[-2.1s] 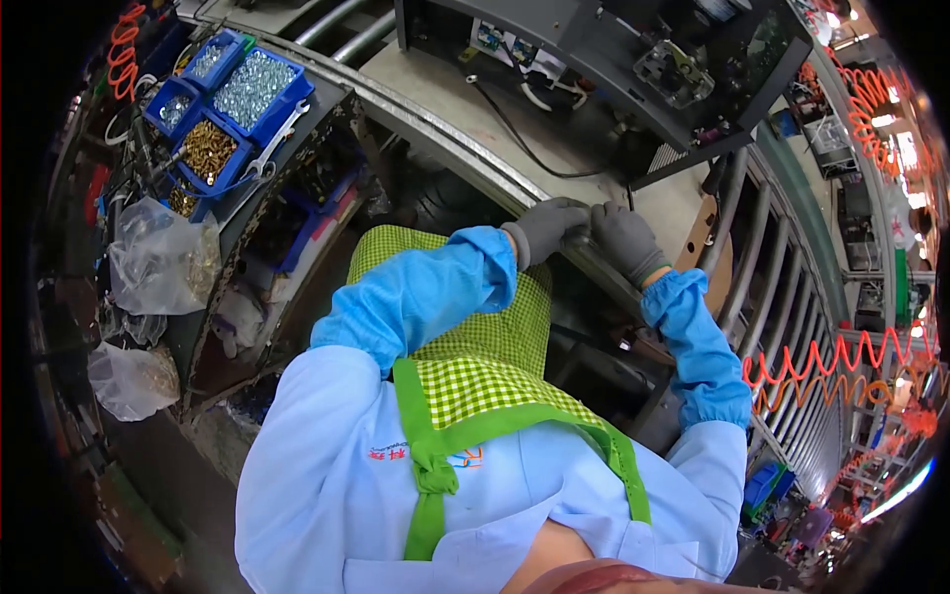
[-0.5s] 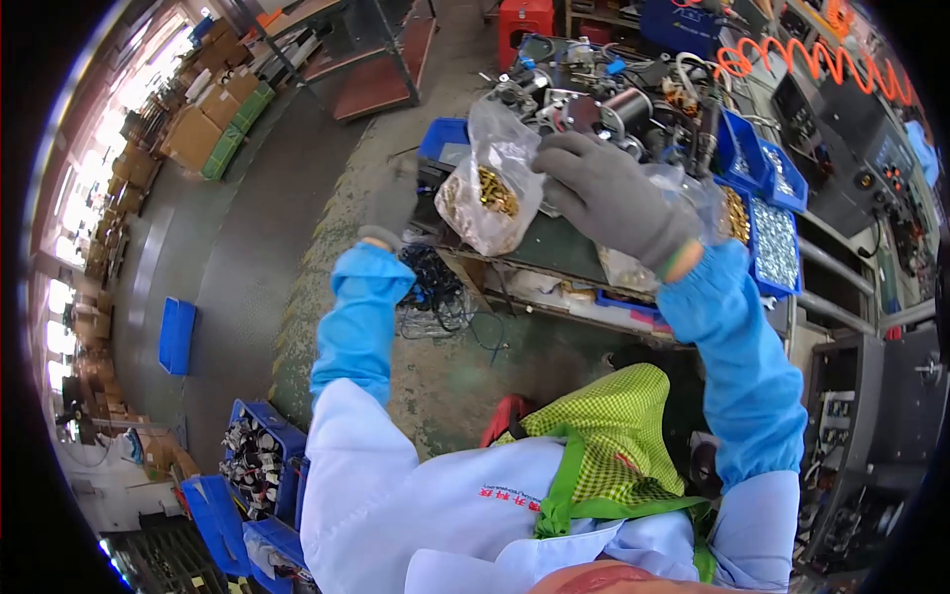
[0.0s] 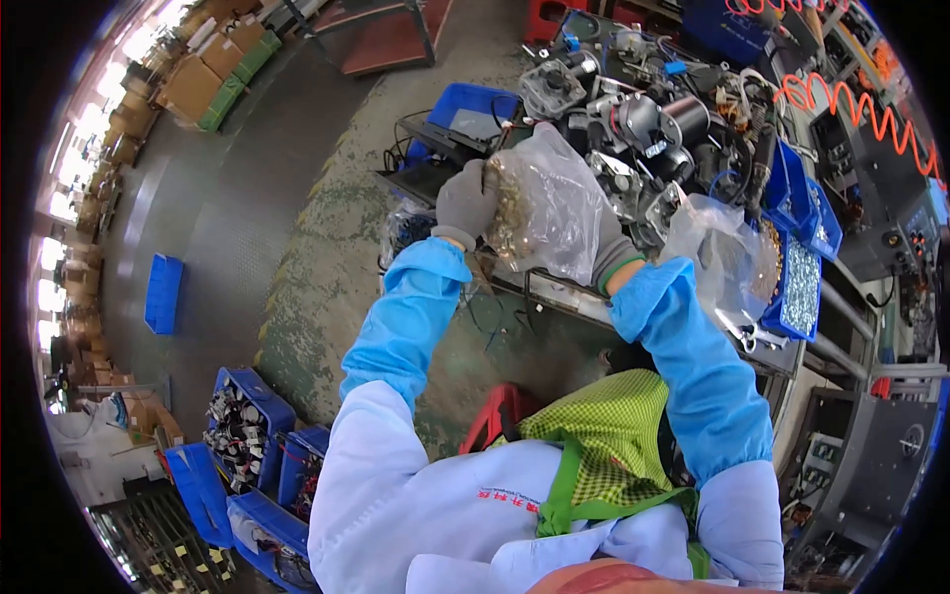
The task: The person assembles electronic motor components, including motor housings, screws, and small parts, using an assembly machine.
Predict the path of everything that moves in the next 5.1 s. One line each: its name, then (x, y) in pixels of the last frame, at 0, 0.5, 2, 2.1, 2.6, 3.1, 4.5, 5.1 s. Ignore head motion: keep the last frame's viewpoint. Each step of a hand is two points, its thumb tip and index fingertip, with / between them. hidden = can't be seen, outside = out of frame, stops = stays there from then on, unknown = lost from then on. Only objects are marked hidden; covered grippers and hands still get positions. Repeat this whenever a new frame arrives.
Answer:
small clear plastic bag of brass fittings: (542, 205) (596, 234) stops
left hand: (495, 171)/(484, 169) (448, 138)/(469, 147) (809, 531)/(815, 519) (807, 533)/(812, 521) (806, 532)/(810, 519) (790, 534)/(789, 533) (796, 528)/(795, 523) (804, 538)/(806, 531)
right hand: (547, 210)/(535, 200) (631, 236)/(638, 225) (787, 514)/(787, 512) (787, 518)/(786, 517) (783, 512)/(785, 514) (769, 513)/(775, 510) (773, 519)/(778, 520) (778, 512)/(779, 512)

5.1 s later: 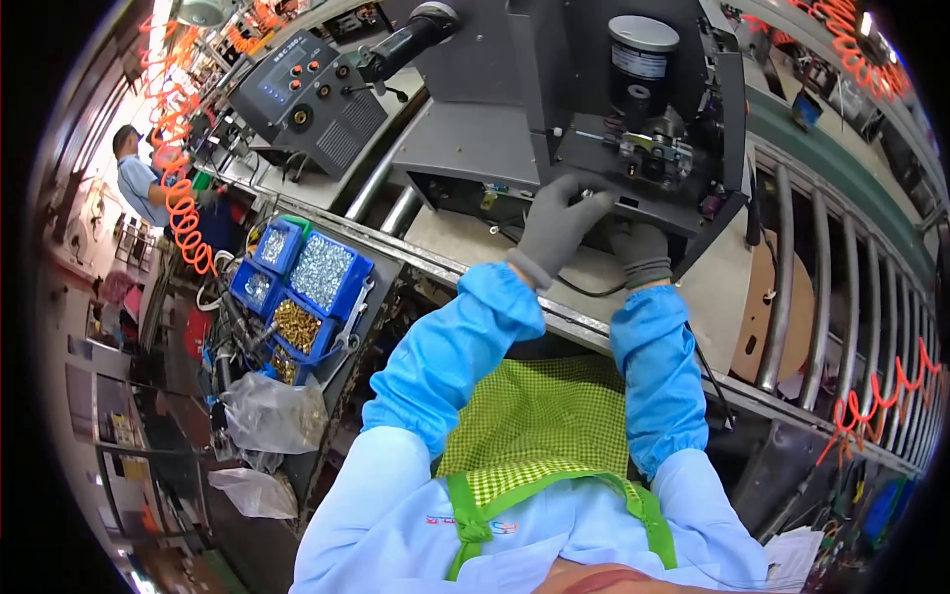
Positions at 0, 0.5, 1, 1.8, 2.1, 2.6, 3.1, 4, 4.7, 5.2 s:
left hand: (609, 199)/(605, 193) (635, 181)/(629, 174) (642, 189)/(641, 183) (630, 187)/(628, 168) (623, 195)/(632, 175) (639, 192)/(641, 184) (652, 185)/(647, 176) (649, 186)/(647, 174) (644, 191)/(642, 178) (655, 196)/(646, 183)
right hand: (615, 219)/(624, 210) (614, 221)/(619, 203) (626, 227)/(632, 214) (625, 227)/(627, 212) (615, 219)/(626, 204) (622, 224)/(628, 197) (637, 218)/(640, 214) (635, 220)/(642, 216) (618, 225)/(625, 212) (615, 233)/(621, 220)

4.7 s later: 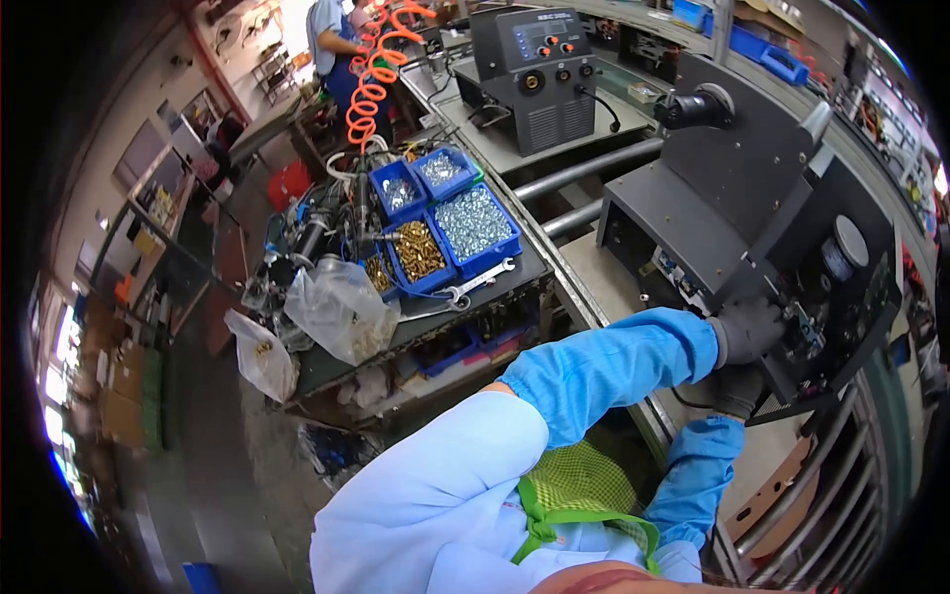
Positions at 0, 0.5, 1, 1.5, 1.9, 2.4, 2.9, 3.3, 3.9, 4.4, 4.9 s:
right hand: (723, 354)/(733, 347) (720, 359)/(730, 351) (729, 362)/(739, 356) (729, 356)/(736, 354) (727, 368)/(738, 354) (722, 344)/(741, 332) (726, 344)/(744, 332) (719, 349)/(737, 334) (722, 340)/(745, 323) (716, 357)/(728, 350) (724, 351)/(735, 338)

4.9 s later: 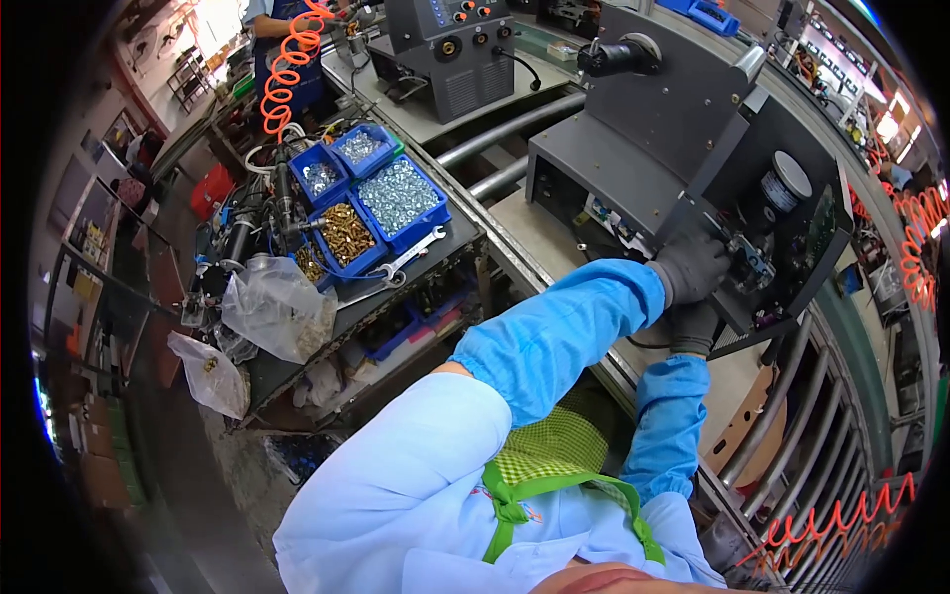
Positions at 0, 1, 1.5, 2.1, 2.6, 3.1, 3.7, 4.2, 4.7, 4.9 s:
left hand: (719, 280)/(720, 268) (717, 276)/(718, 262) (429, 415)/(424, 403) (383, 523)/(393, 528) (375, 475)/(378, 482) (394, 483)/(394, 488) stops
right hand: (672, 291)/(682, 278) (668, 287)/(680, 272) (603, 328)/(607, 304) (572, 331)/(585, 305) (579, 318)/(600, 298) (547, 303)/(564, 278) (542, 292)/(556, 265) (541, 288)/(553, 260) stops

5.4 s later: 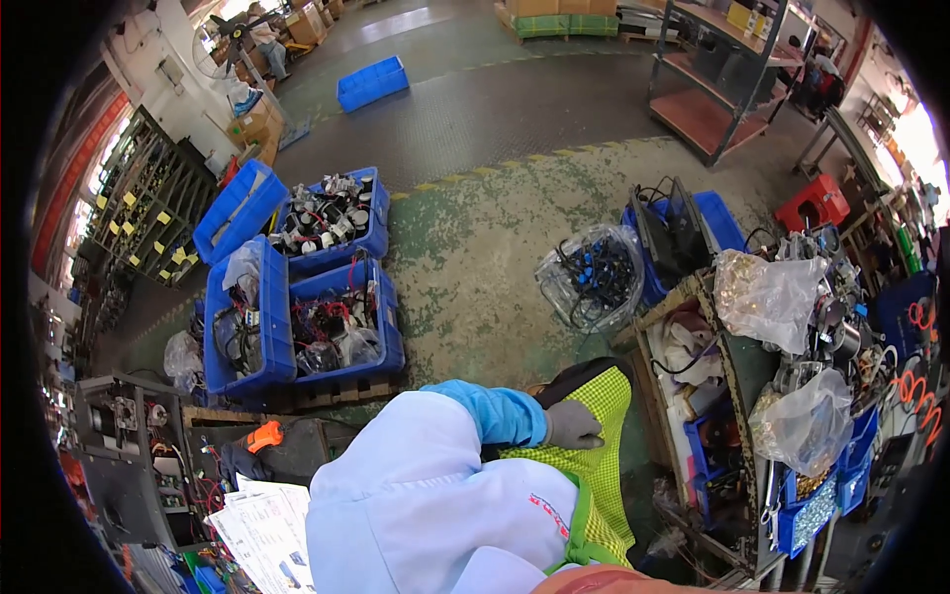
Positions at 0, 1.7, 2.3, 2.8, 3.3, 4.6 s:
left hand: (597, 444)/(586, 433) (600, 447)/(588, 436) (623, 475)/(605, 473) (613, 508)/(609, 498) (613, 525)/(610, 512) (610, 533)/(606, 521)
right hand: (687, 590)/outside outside outside outside unknown

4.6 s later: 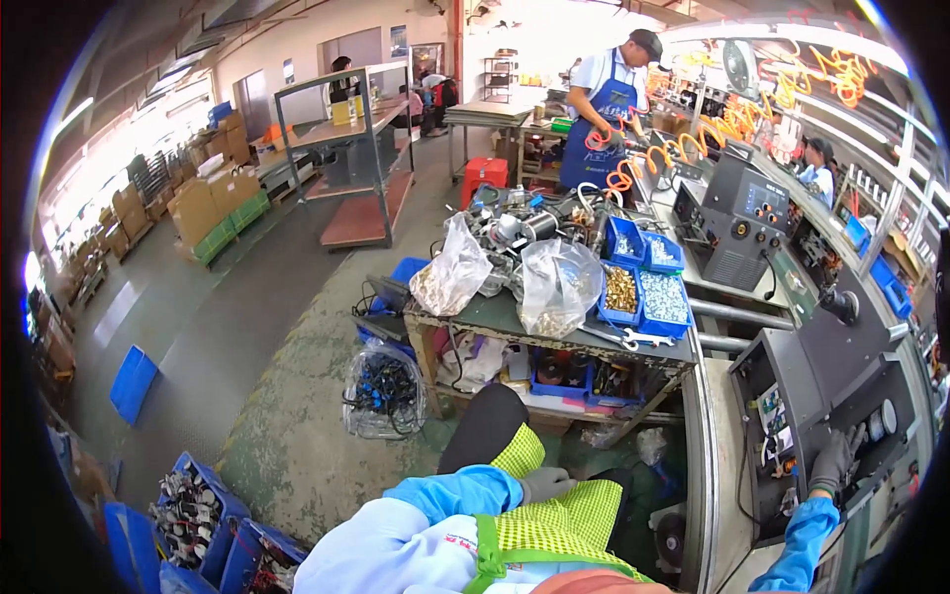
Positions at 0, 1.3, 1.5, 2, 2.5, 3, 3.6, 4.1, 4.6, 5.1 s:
right hand: (842, 447)/(844, 435) (699, 530)/(734, 509) stops

